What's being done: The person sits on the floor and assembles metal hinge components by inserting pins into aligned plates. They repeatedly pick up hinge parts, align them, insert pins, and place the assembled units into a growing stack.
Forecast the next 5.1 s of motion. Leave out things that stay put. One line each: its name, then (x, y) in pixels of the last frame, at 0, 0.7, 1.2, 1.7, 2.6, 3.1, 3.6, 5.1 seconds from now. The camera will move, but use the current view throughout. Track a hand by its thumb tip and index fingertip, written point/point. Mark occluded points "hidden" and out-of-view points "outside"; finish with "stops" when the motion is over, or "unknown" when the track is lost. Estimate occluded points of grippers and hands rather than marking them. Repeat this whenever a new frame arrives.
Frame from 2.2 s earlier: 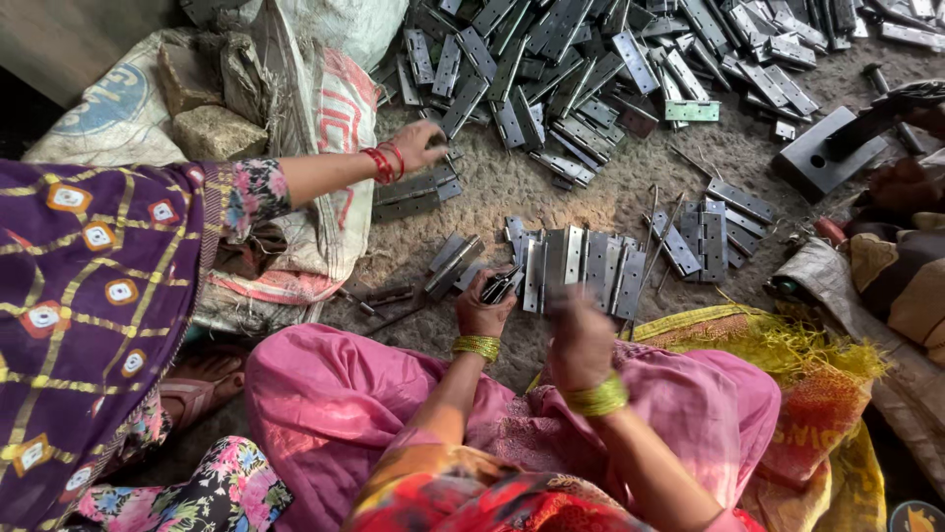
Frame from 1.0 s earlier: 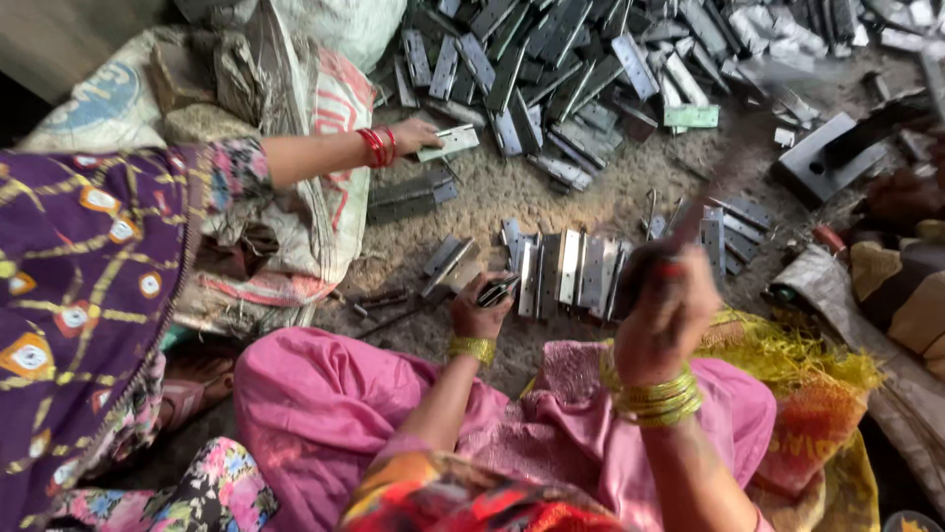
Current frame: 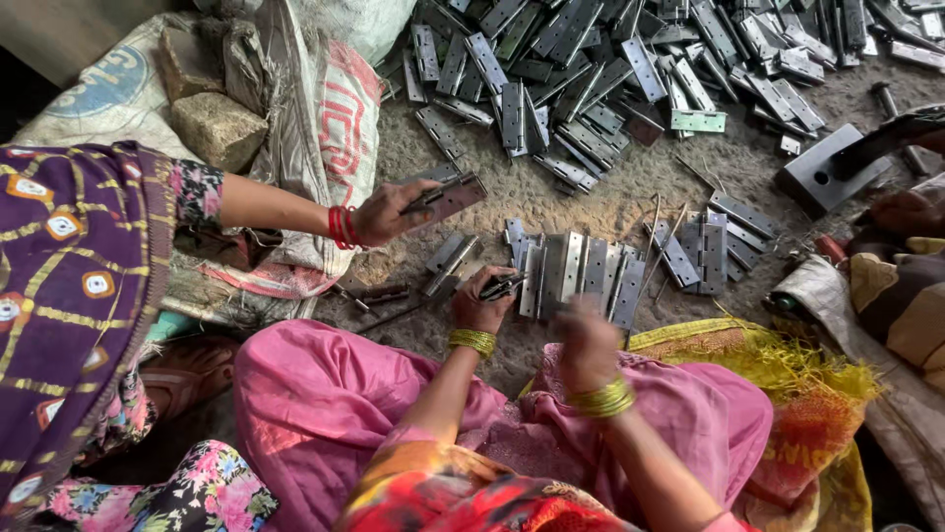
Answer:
metal hammer: (569, 300) (519, 228) (594, 234) (693, 318) (693, 318) (693, 318) (693, 318) (568, 264)
bunch of steel hinges: (501, 287) (492, 281) (490, 280) (565, 262) hidden hidden hidden hidden
bunch of steel hinges: hidden hidden hidden (583, 294) (595, 261) (511, 302) (541, 313) (464, 290)
steel hinge: (713, 254) (713, 254) (713, 254) (713, 254) (712, 251) (712, 250) (592, 311) hidden
left hand: (510, 296)/(505, 277) (507, 288)/(503, 274) (512, 285)/(486, 269) (586, 292)/(543, 254) (607, 249)/(595, 252) (514, 293)/(512, 289) (532, 307)/(535, 306) (480, 293)/(466, 285)
right hand: (570, 312)/(556, 318) (547, 292)/(545, 294) (620, 285)/(613, 281) (733, 280)/(734, 284) (676, 244)/(673, 239) (708, 249)/(752, 243) (592, 298)/(592, 306) (505, 290)/(502, 290)

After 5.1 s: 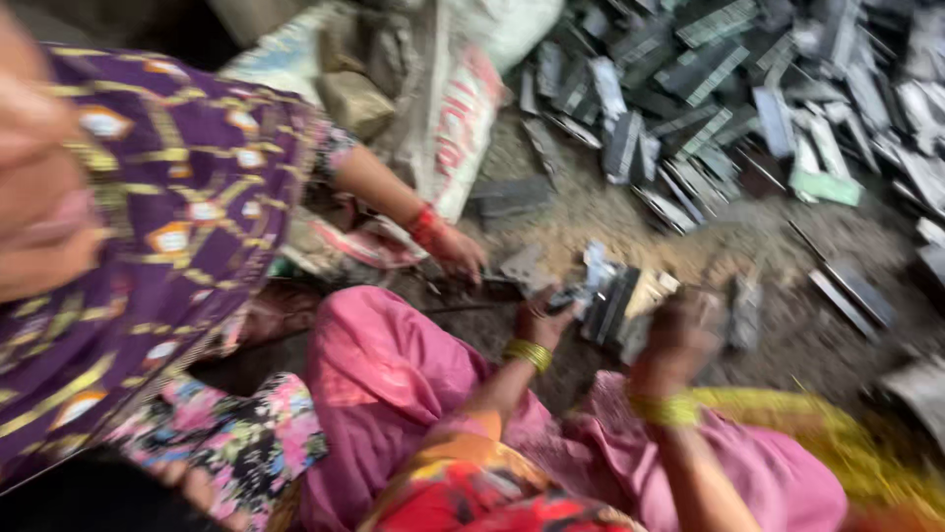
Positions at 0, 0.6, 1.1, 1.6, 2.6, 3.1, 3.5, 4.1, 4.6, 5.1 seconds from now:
metal hammer: (694, 300) (599, 280) (661, 229) (681, 228) (866, 385) (838, 379) (838, 379) (838, 379) (838, 379) (863, 363)
bunch of steel hinges: (561, 300) (570, 311) (574, 300) (581, 305) (645, 296) (680, 314) (681, 311) hidden hidden hidden
steel hinge with pin: (744, 313) (744, 313) (744, 313) (744, 313) (744, 313) (749, 312) (740, 308) (644, 305) (601, 322) (562, 305)
left hand: (577, 307)/(564, 295) (579, 312)/(569, 300) (580, 314)/(573, 305) (586, 312)/(577, 301) (661, 318)/(637, 299) (685, 334)/(646, 279) (678, 343)/(648, 291) (641, 308)/(638, 316) (583, 308)/(581, 311) (577, 305)/(566, 299)
right hand: (617, 308)/(612, 308) (623, 320)/(624, 332) (672, 307)/(659, 318) (676, 318)/(664, 324) (861, 401)/(858, 412) (778, 320)/(798, 314) (747, 326)/(781, 313) (661, 333)/(684, 305) (631, 331)/(629, 312) (858, 361)/(855, 378)

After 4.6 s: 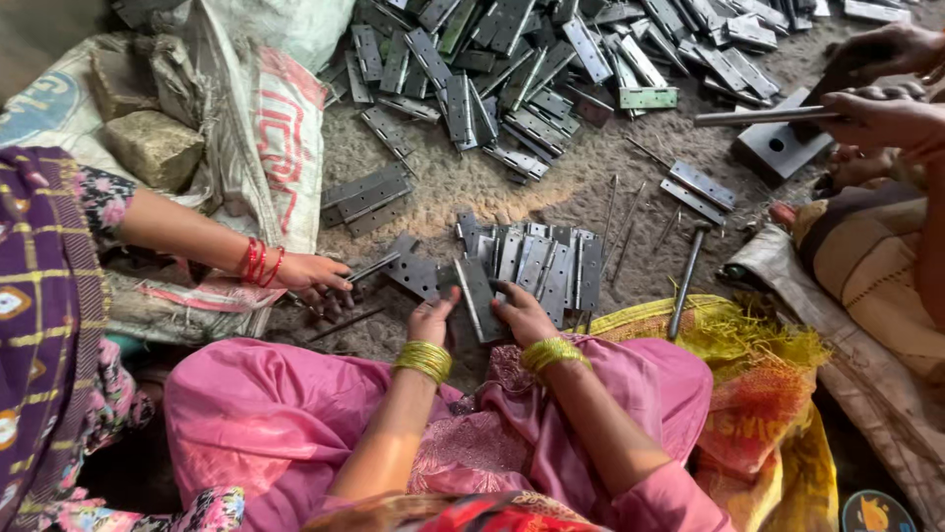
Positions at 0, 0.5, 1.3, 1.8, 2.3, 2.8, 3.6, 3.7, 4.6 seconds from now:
metal hammer: (687, 281) (692, 252) (508, 216) (418, 286) (520, 269) (674, 291) stops
steel hinge with pin: (475, 300) (437, 295) (441, 292) (433, 299) (451, 278) (525, 239) hidden hidden hidden
small stack of steel hinges: hidden hidden hidden hidden hidden hidden (526, 186) (506, 211) (437, 289)
left hand: (450, 295)/(450, 298) (444, 294)/(434, 292) (444, 298)/(434, 285) (445, 303)/(436, 286) (454, 290)/(431, 288) (533, 234)/(530, 230) (528, 214)/(510, 209) (514, 223)/(488, 218) (415, 287)/(424, 286)
right hand: (495, 301)/(491, 283) (689, 251)/(693, 265) (532, 273)/(529, 269) (463, 300)/(471, 301) (533, 280)/(525, 277) (642, 261)/(653, 255) (539, 248)/(554, 219) (500, 259)/(516, 236) (509, 255)/(508, 255)

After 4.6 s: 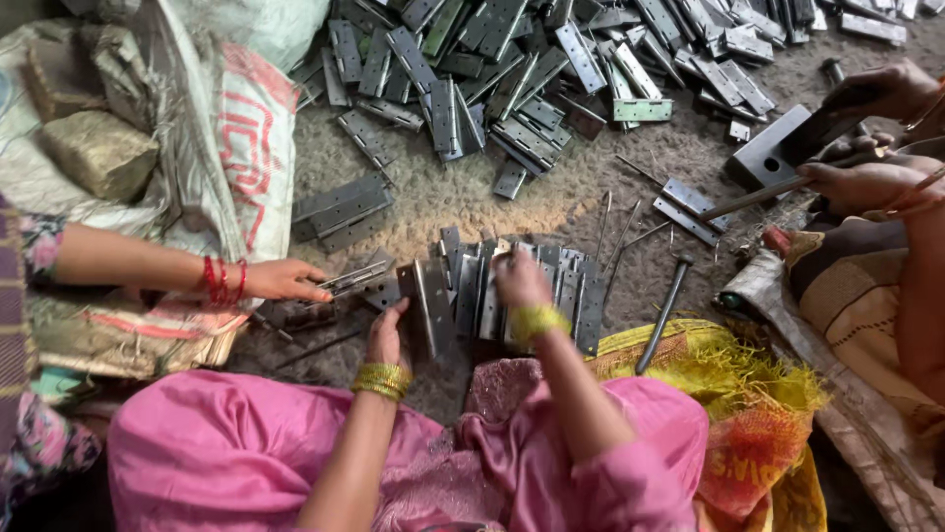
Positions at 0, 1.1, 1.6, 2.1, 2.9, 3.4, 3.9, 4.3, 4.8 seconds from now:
small stack of steel hinges: (425, 307) (403, 343) (421, 327) (425, 329) (381, 345) (414, 330) (421, 338) (429, 337) (436, 351)
dark steel hinge: hidden (533, 172) (533, 172) (533, 172) (533, 172) (533, 172) (533, 172) (533, 172) (530, 150)
left hand: (402, 305)/(412, 304) (410, 331)/(406, 327) (439, 327)/(433, 322) (432, 328)/(433, 323) (368, 347)/(363, 348) (425, 337)/(420, 328) (413, 332)/(409, 334) (397, 336)/(402, 338) (394, 344)/(414, 340)
right hand: (503, 273)/(503, 272) (447, 305)/(455, 290) (446, 343)/(452, 334) (452, 337)/(456, 334) (431, 356)/(433, 344) (436, 350)/(441, 348) (447, 346)/(450, 342) (452, 340)/(450, 328) (540, 178)/(555, 174)

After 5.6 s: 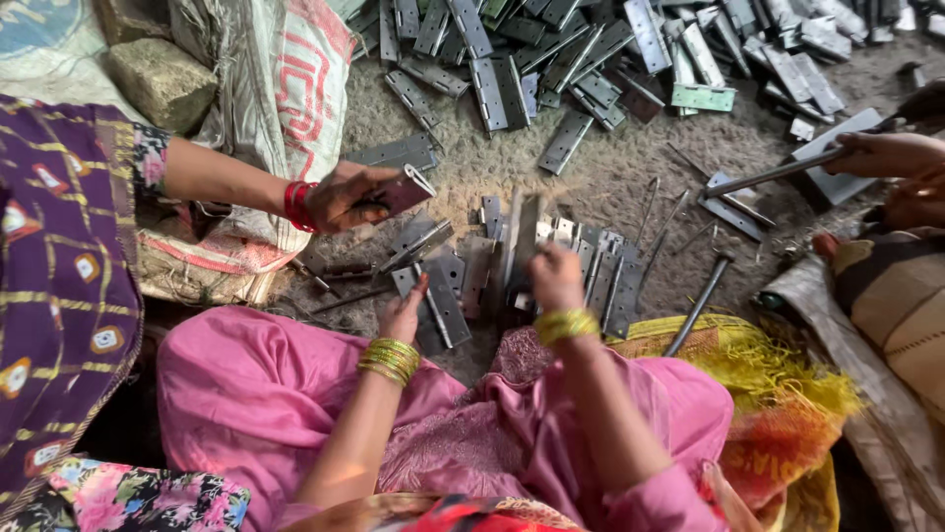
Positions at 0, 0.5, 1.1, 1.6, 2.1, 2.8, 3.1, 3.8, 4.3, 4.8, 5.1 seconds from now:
metal hammer: (697, 306) (697, 306) (697, 306) (697, 306) (711, 285) (450, 277) (542, 244) (702, 246) (713, 244) stops
small stack of steel hinges: (433, 303) (433, 299) (414, 307) (446, 302) (456, 262) (457, 275) (460, 277) (576, 258) hidden hidden hidden
folded steel hinge: (565, 142) (565, 142) (565, 142) (565, 142) (565, 142) (565, 142) (565, 142) (565, 142) (583, 123) (564, 175) (450, 244)
dark steel hinge: (517, 251) (477, 275) (473, 287) hidden hidden hidden hidden hidden hidden hidden hidden
left hand: (423, 279)/(423, 305) (415, 289)/(424, 285) (413, 294)/(416, 295) (444, 297)/(460, 293) (473, 273)/(464, 252) (473, 283)/(458, 260) (469, 288)/(465, 266) (586, 230)/(567, 220) (572, 149)/(563, 139) (571, 195)/(564, 189) (442, 221)/(446, 240)
right hand: (533, 257)/(528, 244) (471, 315)/(461, 304) (488, 256)/(483, 243) (685, 252)/(683, 249) (692, 312)/(714, 316) (512, 299)/(506, 308) (525, 290)/(518, 285) (674, 264)/(688, 275) (650, 221)/(664, 214) (568, 229)/(591, 192) (462, 276)/(463, 261)

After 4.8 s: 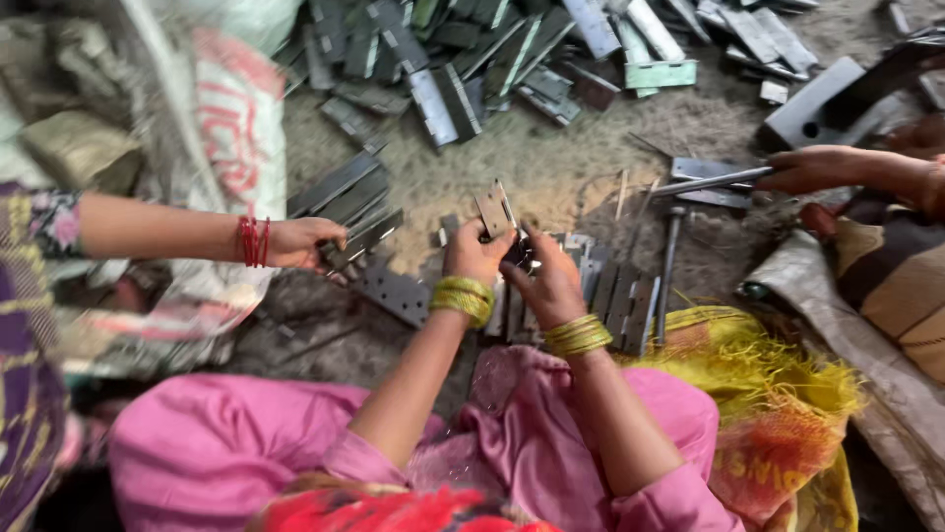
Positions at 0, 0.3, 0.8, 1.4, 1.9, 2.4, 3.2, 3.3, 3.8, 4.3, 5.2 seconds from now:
folded steel hinge: (498, 214) (395, 306) (428, 326) (430, 353) (433, 344) (431, 349) (435, 339) (435, 341) (439, 349) (437, 341) (423, 360)
pair of hooked metal rods: (633, 214) (633, 214) (633, 214) (616, 233) (704, 159) (531, 116) (545, 128) (554, 158) (580, 50) (579, 170) (644, 210)
left hand: (508, 235)/(502, 228) (375, 292)/(388, 305) (391, 327)/(400, 325) (429, 344)/(425, 328) (423, 346)/(420, 327) (424, 341)/(423, 326) (433, 334)/(428, 319) (434, 333)/(421, 317) (436, 332)/(428, 313) (433, 335)/(420, 318) (418, 347)/(410, 338)
right hand: (510, 272)/(527, 229) (412, 339)/(412, 321) (441, 331)/(437, 330) (619, 243)/(634, 250) (678, 193)/(675, 188) (563, 192)/(575, 161) (558, 188)/(573, 158) (571, 209)/(583, 192) (584, 83)/(598, 69) (583, 238)/(591, 201) (558, 225)/(549, 206)

